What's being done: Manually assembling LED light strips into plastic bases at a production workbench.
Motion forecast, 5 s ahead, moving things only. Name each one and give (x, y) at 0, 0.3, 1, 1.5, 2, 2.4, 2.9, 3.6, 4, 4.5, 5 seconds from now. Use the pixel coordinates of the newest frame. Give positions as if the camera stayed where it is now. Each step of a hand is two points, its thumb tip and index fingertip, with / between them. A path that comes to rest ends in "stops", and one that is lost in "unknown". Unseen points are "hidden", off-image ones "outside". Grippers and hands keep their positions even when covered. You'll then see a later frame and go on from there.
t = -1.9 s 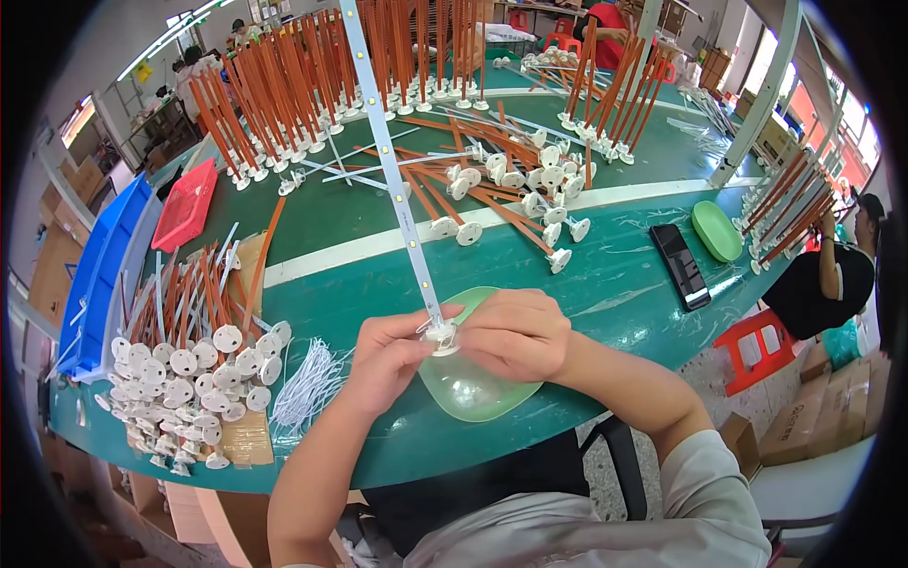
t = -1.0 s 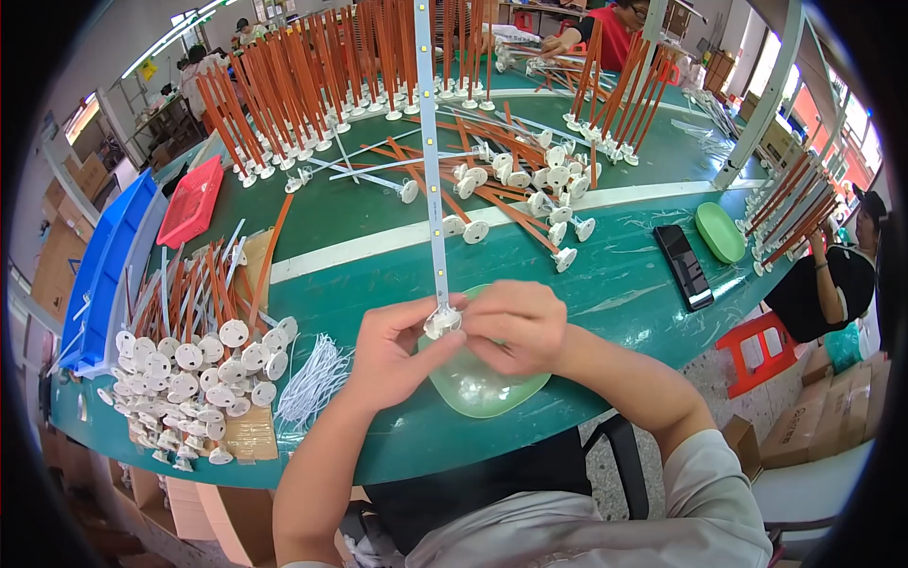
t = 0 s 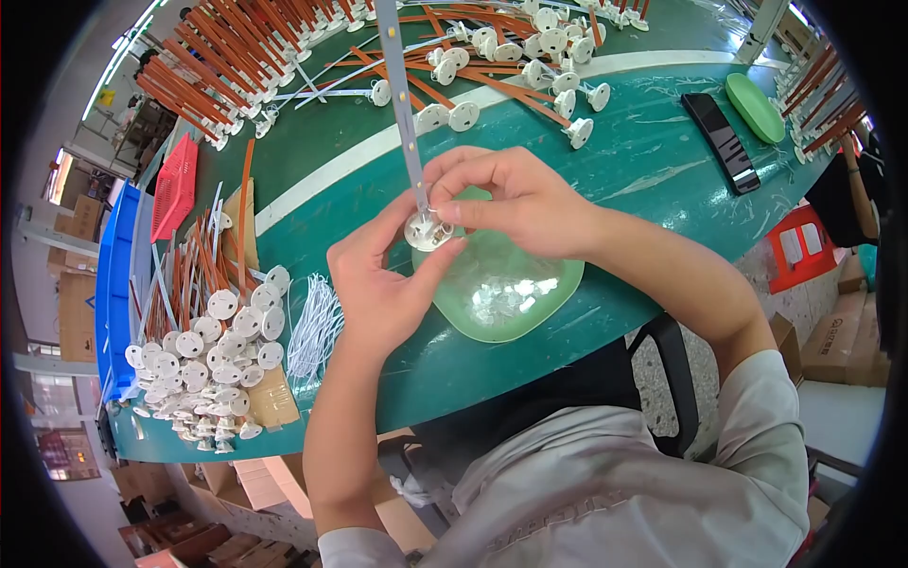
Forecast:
LED strip with round white base: (402, 111) (395, 110) (402, 68) (367, 48) (329, 112) (357, 122) (315, 95) (305, 118) (328, 130) (336, 153) (331, 137)
left hand: (457, 242)/(425, 187) (450, 236)/(422, 186) (446, 242)/(423, 197) (443, 244)/(419, 203) (359, 197)/(376, 189) (333, 203)/(367, 188) (369, 205)/(381, 175) (321, 166)/(365, 136) (319, 174)/(364, 140) (384, 170)/(402, 129) (417, 181)/(437, 141)
right hand: (445, 218)/(435, 218) (454, 198)/(439, 191) (456, 221)/(442, 206) (457, 223)/(452, 207) (488, 140)/(491, 126) (477, 276)/(466, 255) (470, 274)/(462, 269) (443, 212)/(440, 195) (450, 204)/(450, 187) (465, 200)/(465, 178) (460, 194)/(457, 179)

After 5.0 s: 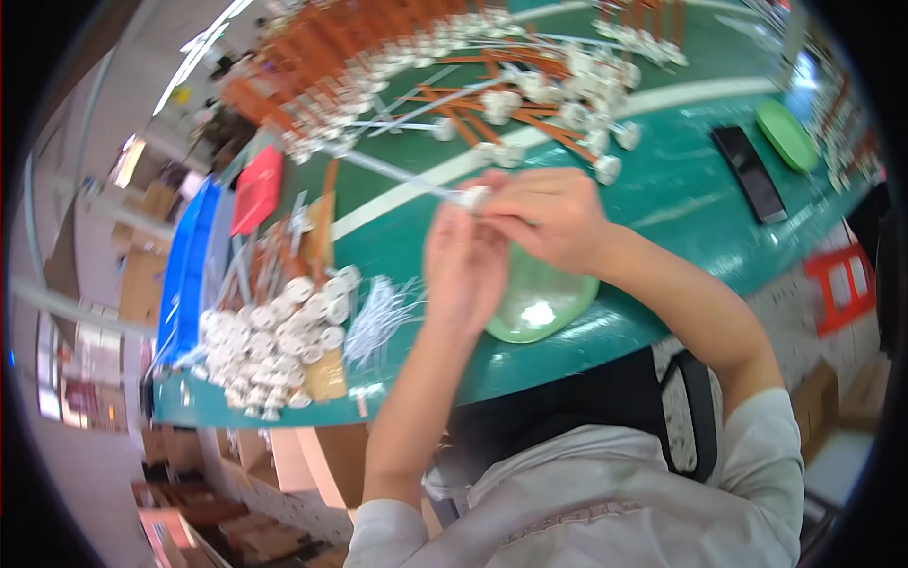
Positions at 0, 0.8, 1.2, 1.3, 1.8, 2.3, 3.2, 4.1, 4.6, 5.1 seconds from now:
LED strip with round white base: (426, 108) (426, 108) (426, 108) (426, 108) (426, 108) (405, 9) (416, 136) (358, 136) (442, 109) (504, 151)
left hand: (459, 209)/(478, 178) (264, 301)/(248, 310) (416, 190)/(404, 186) (454, 188)/(453, 190) (470, 197)/(472, 207) (462, 194)/(458, 185) (487, 224)/(495, 207) (479, 221)/(476, 190) (499, 253)/(495, 193) (505, 250)/(517, 212)
right hand: (493, 220)/(490, 209) (492, 231)/(499, 225) (501, 221)/(504, 216) (498, 202)/(500, 196) (498, 88)/(492, 82) (479, 83)/(483, 77) (508, 226)/(502, 212) (514, 219)/(503, 211) (506, 206)/(501, 186) (507, 212)/(502, 202)

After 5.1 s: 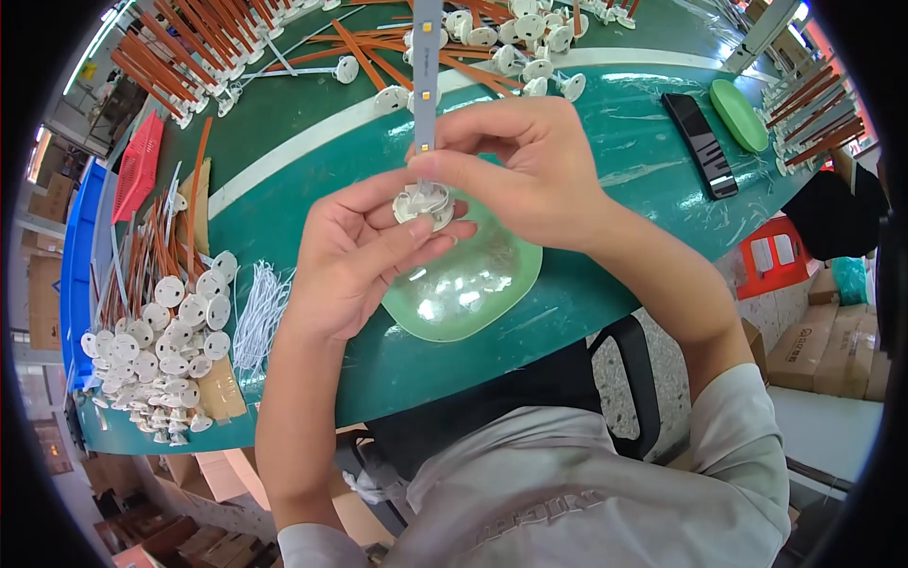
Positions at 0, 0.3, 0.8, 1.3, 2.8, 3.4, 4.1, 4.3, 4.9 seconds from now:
LED strip with round white base: (426, 88) (430, 95) (430, 89) (420, 88) (380, 76) (420, 88) (356, 58) (373, 60) (425, 55)
left hand: (424, 221)/(438, 169) (417, 224)/(433, 165) (419, 215)/(428, 161) (420, 201)/(412, 153) (395, 189)/(362, 148) (401, 192)/(371, 150) (390, 181)/(370, 150) (392, 182)/(372, 147) (414, 198)/(398, 154)
right hand: (429, 168)/(421, 155) (428, 169)/(415, 150) (423, 152)/(413, 135) (413, 183)/(424, 168) (407, 178)/(400, 162) (402, 172)/(395, 173) (499, 47)/(489, 46) (442, 110)/(439, 100) (422, 157)/(422, 149)

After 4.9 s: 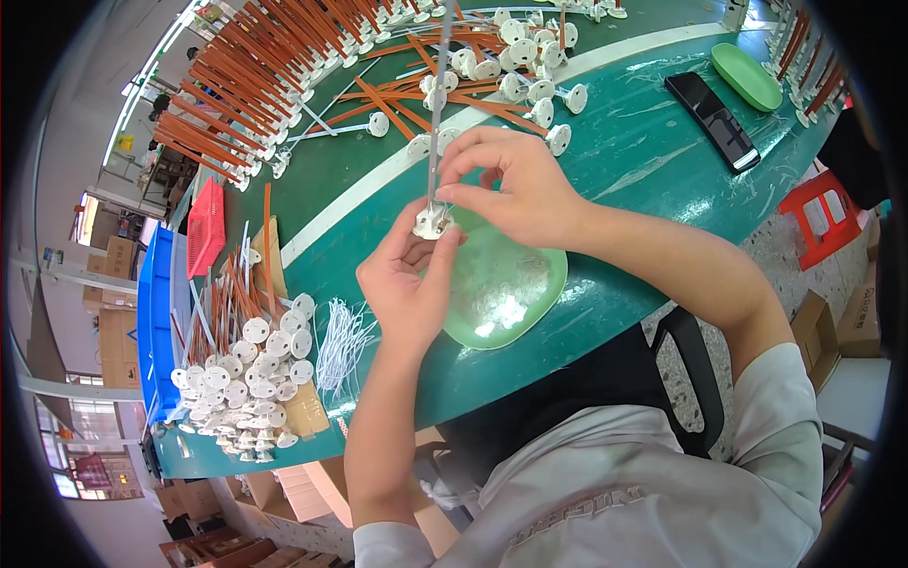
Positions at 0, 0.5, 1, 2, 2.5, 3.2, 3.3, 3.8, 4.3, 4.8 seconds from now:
LED strip with round white base: (438, 102) (416, 106) (426, 108) (521, 109) (497, 108) (380, 83) (430, 88) (456, 84) (435, 116) (447, 128)
left hand: (452, 231)/(433, 196) (445, 227)/(422, 200) (443, 227)/(414, 201) (420, 232)/(405, 203) (436, 234)/(421, 208) (429, 229)/(416, 199) (440, 233)/(426, 199) (476, 278)/(480, 273) (452, 246)/(436, 245) (424, 233)/(419, 239)
right hand: (450, 197)/(449, 190) (461, 140)/(465, 139) (445, 201)/(448, 194) (459, 220)/(449, 211) (456, 229)/(440, 213) (439, 195)/(445, 189) (433, 204)/(436, 195) (435, 211)/(441, 204) (442, 205)/(454, 209) (447, 188)/(463, 203)

